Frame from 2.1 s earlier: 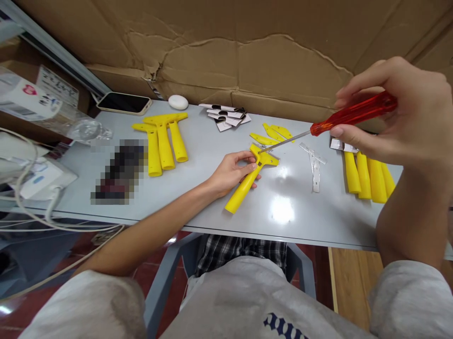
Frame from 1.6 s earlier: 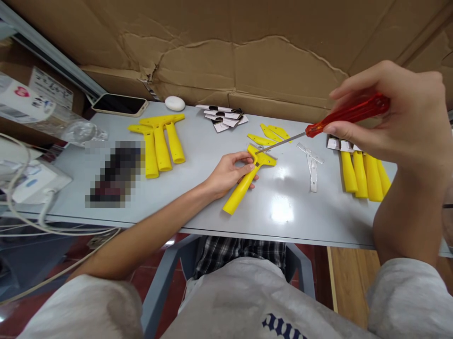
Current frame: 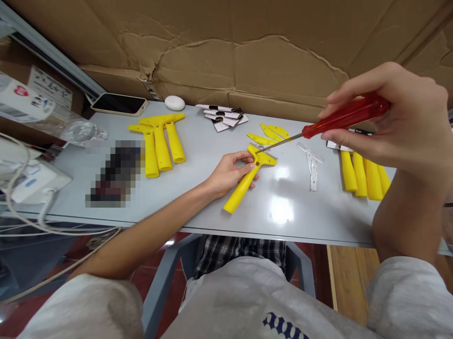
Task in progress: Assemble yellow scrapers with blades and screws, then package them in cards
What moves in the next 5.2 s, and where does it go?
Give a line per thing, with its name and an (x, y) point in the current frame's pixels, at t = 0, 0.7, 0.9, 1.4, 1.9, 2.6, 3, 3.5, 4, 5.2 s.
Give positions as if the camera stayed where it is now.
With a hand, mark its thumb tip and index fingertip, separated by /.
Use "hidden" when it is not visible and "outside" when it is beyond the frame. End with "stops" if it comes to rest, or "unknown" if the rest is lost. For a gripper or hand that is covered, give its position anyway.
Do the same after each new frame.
red-handled screwdriver: (323, 126) (322, 125) (323, 127) (320, 123) (321, 127) (320, 125) (320, 128) (322, 129) (324, 133) (324, 147)
left hand: (262, 165)/(254, 162) (262, 165)/(255, 162) (262, 165)/(254, 162) (261, 166)/(254, 162) (261, 165)/(254, 162) (261, 165)/(253, 162) (262, 165)/(253, 163) (263, 165)/(253, 163) (263, 167)/(254, 163) (254, 162)/(249, 138)
right hand: (318, 141)/(326, 106) (313, 142)/(330, 101) (313, 134)/(328, 107) (313, 138)/(329, 97) (312, 138)/(328, 105) (311, 131)/(325, 105) (322, 139)/(322, 110) (315, 133)/(325, 108) (319, 143)/(326, 117) (331, 152)/(340, 149)

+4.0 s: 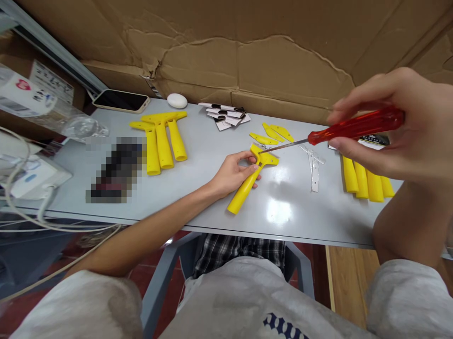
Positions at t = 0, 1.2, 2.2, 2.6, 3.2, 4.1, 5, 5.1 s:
red-handled screwdriver: (330, 133) (326, 148) (302, 153) stops
yellow scraper: (251, 178) (245, 174) (277, 179) (274, 179) (270, 182) (266, 186) stops
left hand: (265, 166)/(256, 163) (256, 161)/(251, 138) (264, 166)/(256, 158) (256, 164)/(252, 158) (252, 164)/(250, 159) (241, 178)/(242, 164) (241, 185)/(245, 167) (241, 185)/(245, 167)
right hand: (324, 143)/(332, 116) (333, 152)/(342, 150) (312, 165)/(309, 159) (309, 168)/(307, 159) (281, 191)/(268, 188) (284, 191)/(287, 163) (274, 195)/(281, 169) (274, 196)/(281, 169)

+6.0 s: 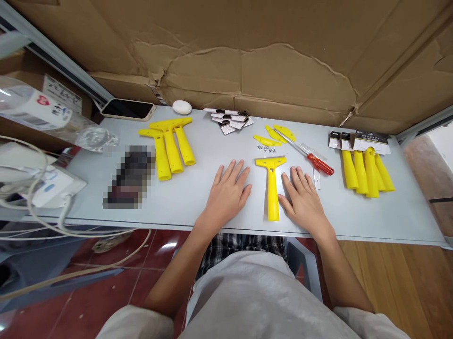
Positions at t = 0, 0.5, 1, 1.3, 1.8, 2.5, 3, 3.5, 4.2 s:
yellow scraper: (273, 186) (273, 186) (273, 186) (273, 186) (273, 186) (273, 186) (273, 186) (273, 186) (254, 165)
black and white packaging card: (219, 111) (221, 113) (223, 115) (238, 119) (267, 152) (276, 157) (277, 153) (278, 157) (269, 192)
left hand: (247, 185)/(249, 170) (236, 120)/(242, 111) (222, 118)/(230, 115) (233, 118)/(238, 119) (256, 157)/(258, 161) (263, 170)/(261, 140) (260, 162)/(257, 138) (256, 165)/(260, 154) (245, 145)/(239, 139)

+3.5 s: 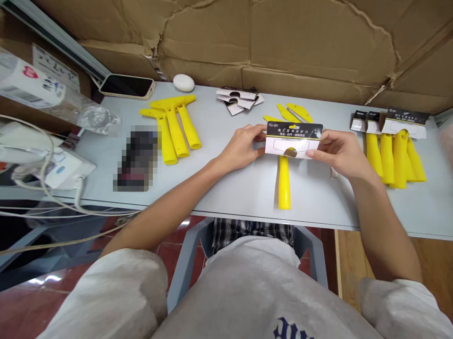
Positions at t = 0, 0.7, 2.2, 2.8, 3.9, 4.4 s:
yellow scraper: (284, 175) (265, 149) (268, 153) (269, 157) (278, 172) (277, 166)
black and white packaging card: (293, 140) (281, 179) (272, 180) (274, 186) (280, 203) (281, 197)
left hand: (267, 150)/(271, 137) (255, 126)/(248, 119) (255, 132)/(249, 123) (259, 146)/(259, 135) (267, 157)/(267, 151) (263, 153)/(262, 149)
right hand: (304, 158)/(312, 149) (293, 181)/(291, 177) (289, 179)/(287, 171) (292, 186)/(292, 180) (297, 195)/(306, 193) (298, 190)/(310, 187)

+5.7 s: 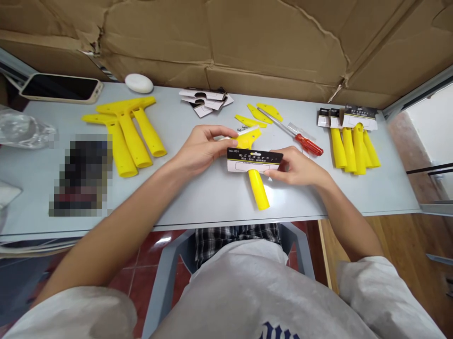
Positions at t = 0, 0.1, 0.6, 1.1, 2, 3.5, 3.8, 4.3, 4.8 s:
black and white packaging card: (254, 161) (253, 160) (250, 156) (249, 151) (249, 143) (251, 143) (251, 143) (251, 143) (244, 142)
left hand: (240, 141)/(236, 138) (244, 137)/(241, 143) (247, 153)/(244, 148) (242, 147)/(240, 144) (234, 144)/(237, 135) (234, 176)/(231, 157) (237, 177)/(231, 156) (236, 179)/(234, 158) (236, 179)/(234, 159)
right hand: (262, 176)/(266, 171) (262, 174)/(266, 169) (263, 166)/(262, 148) (249, 186)/(248, 174) (252, 181)/(251, 169) (269, 178)/(274, 155) (268, 179)/(273, 157) (268, 180)/(271, 158) (257, 161)/(262, 152)

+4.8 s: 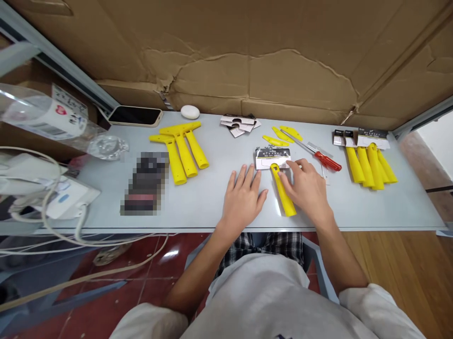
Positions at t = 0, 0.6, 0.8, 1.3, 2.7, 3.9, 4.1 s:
yellow scraper: (280, 184) (282, 186) (289, 190) (370, 178) (386, 160) (390, 166) (390, 166)
black and white packaging card: (273, 158) (272, 160) (278, 163) (369, 142) (375, 135) (384, 142) (384, 142)
right hand: (284, 174)/(286, 166) (277, 176)/(274, 168) (285, 182)/(279, 172) (363, 163)/(361, 151) (382, 147)/(381, 140) (294, 188)/(290, 166) (282, 191)/(283, 170)

